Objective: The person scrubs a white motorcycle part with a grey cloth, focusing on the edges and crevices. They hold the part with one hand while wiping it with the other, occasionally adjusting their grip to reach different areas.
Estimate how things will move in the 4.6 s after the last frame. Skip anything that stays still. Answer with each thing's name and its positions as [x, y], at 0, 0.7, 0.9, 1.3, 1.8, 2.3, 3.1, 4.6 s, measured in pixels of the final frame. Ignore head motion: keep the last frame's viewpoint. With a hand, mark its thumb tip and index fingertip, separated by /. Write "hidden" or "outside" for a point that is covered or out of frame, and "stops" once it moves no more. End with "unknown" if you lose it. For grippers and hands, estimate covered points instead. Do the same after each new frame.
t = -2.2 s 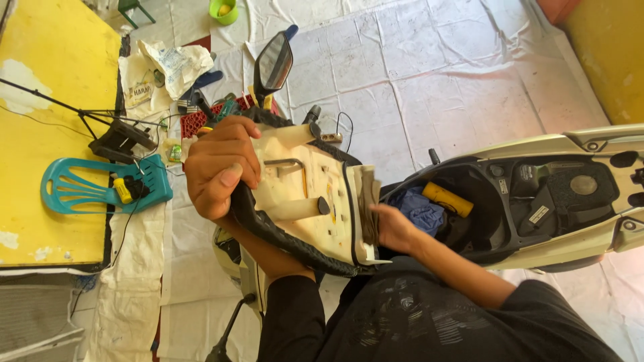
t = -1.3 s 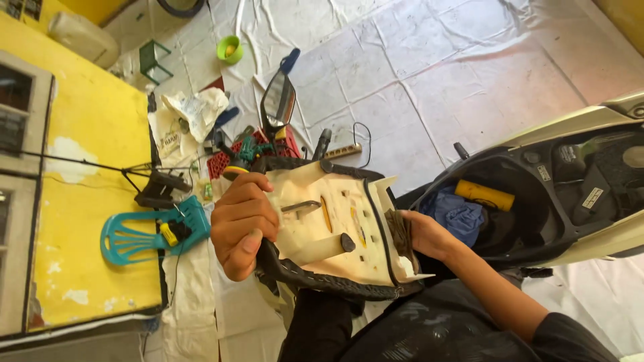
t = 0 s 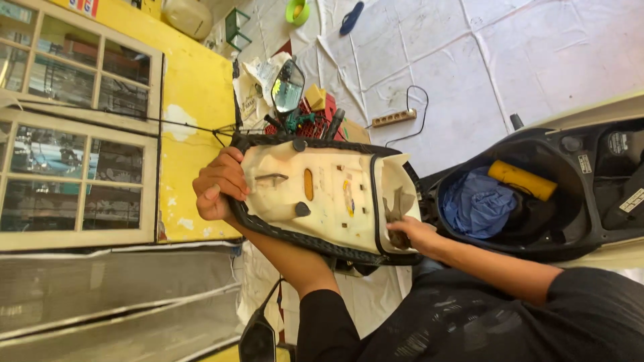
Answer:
grey cloth: [399, 216] [401, 225] [405, 231] [401, 235] [402, 233] [402, 242] [398, 231] [395, 212]
motorcycle seat with white underside: [322, 201] [291, 196] [293, 198] [296, 210] [290, 214] [293, 220] [290, 218] [280, 221]
left hand: [215, 199]/[248, 207] [207, 191]/[239, 198] [205, 196]/[239, 201] [204, 200]/[237, 204] [205, 206]/[237, 210] [204, 208]/[238, 211] [216, 219]/[241, 219] [215, 224]/[241, 225]
right hand: [386, 222]/[392, 231] [391, 223]/[397, 235] [394, 226]/[402, 237] [387, 228]/[394, 234] [392, 234]/[400, 243] [389, 238]/[396, 241] [388, 238]/[405, 245] [392, 214]/[385, 217]

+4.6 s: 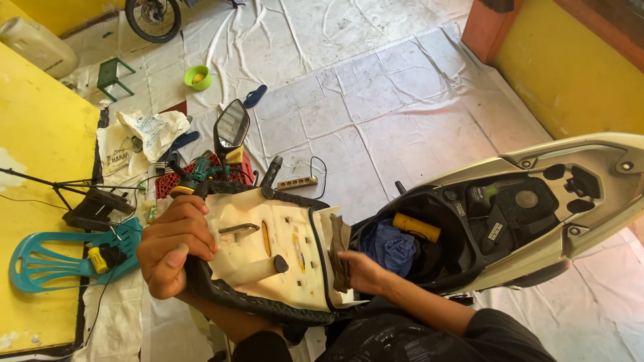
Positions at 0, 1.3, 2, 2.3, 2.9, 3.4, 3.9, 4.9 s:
grey cloth: [340, 251] [339, 264] [341, 257] [338, 260] [341, 259] [345, 260] [340, 252] [340, 267]
motorcycle seat with white underside: [274, 248] [281, 246] [278, 247] [281, 249] [281, 253] [283, 255] [282, 250] [271, 232]
left hand: [182, 257]/[209, 262] [180, 245]/[206, 250] [173, 247]/[201, 250] [175, 247]/[206, 251] [176, 246]/[211, 254] [176, 244]/[212, 254] [178, 245]/[213, 254] [171, 241]/[206, 252]
right hand: [339, 253]/[330, 259] [340, 241]/[327, 249] [339, 254]/[328, 261] [336, 238]/[326, 248] [340, 246]/[328, 248] [339, 252]/[330, 253] [342, 229]/[330, 239] [343, 247]/[333, 258]

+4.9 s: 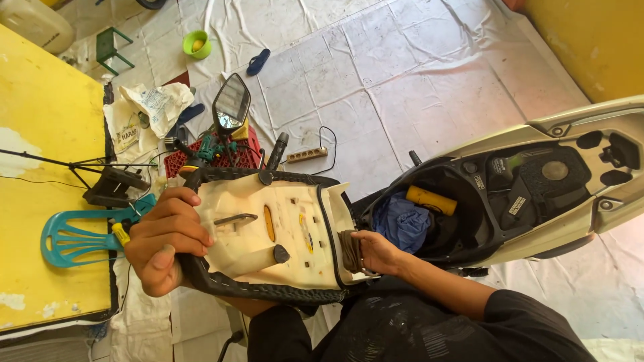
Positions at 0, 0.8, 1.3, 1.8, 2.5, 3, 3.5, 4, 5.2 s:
grey cloth: [350, 250] [347, 235] [349, 237] [348, 221] [350, 237] [350, 236] [353, 249] [353, 248] [354, 254]
motorcycle seat with white underside: [274, 233] [270, 231] [267, 217] [272, 200] [279, 215] [287, 226] [290, 246] [275, 235] [279, 240]
left hand: [166, 253]/[207, 256] [176, 261]/[207, 262] [181, 255]/[211, 256] [174, 243]/[212, 249] [173, 249]/[212, 252] [177, 252]/[215, 254] [188, 268]/[216, 269] [191, 261]/[217, 262] [174, 258]/[212, 261]
right hand: [353, 231]/[342, 242] [356, 218]/[341, 228] [358, 226]/[343, 235] [355, 222]/[340, 225] [356, 219]/[344, 232] [354, 216]/[341, 229] [355, 227]/[341, 236] [355, 228]/[343, 233] [345, 247]/[345, 247]

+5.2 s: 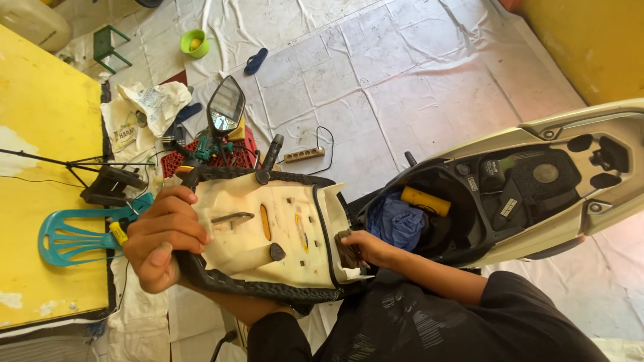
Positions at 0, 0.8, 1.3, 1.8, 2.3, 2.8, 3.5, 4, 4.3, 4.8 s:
grey cloth: [347, 249] [343, 251] [342, 248] [337, 242] [337, 241] [336, 241] [345, 236] stops
motorcycle seat with white underside: [272, 232] [268, 245] [263, 245] [270, 245] [266, 243] [260, 243] [272, 234] stops
left hand: [162, 249]/[202, 253] [148, 266]/[79, 236] [145, 272]/[138, 210] [129, 282]/[79, 240] [127, 283]/[157, 230] [129, 266]/[63, 208] [183, 287]/[213, 277] [183, 282]/[217, 266] [188, 267]/[214, 236] [185, 316]/[154, 254]
right hand: [338, 242]/[338, 242] [344, 235]/[329, 238] [340, 248]/[334, 247] [333, 223]/[323, 224] [338, 224]/[326, 231] [339, 240]/[325, 235] [357, 228]/[331, 222] [353, 226]/[339, 227] [353, 237]/[331, 228] [357, 229]/[335, 223]

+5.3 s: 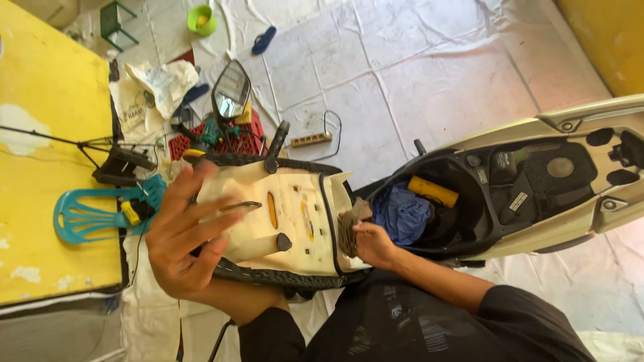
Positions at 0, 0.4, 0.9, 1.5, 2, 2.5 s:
motorcycle seat with white underside: [278, 220] [280, 226] [277, 224] [278, 211] [269, 216] [261, 213]
left hand: [219, 249]/[230, 217] [222, 251]/[228, 256] [215, 256]/[222, 257] [209, 255]/[220, 262] [207, 248]/[219, 250] [209, 248]/[224, 250]
right hand: [357, 226]/[338, 215] [354, 232]/[334, 224] [352, 241]/[334, 236] [355, 232]/[337, 221] [351, 242]/[337, 222] [345, 252]/[337, 237]

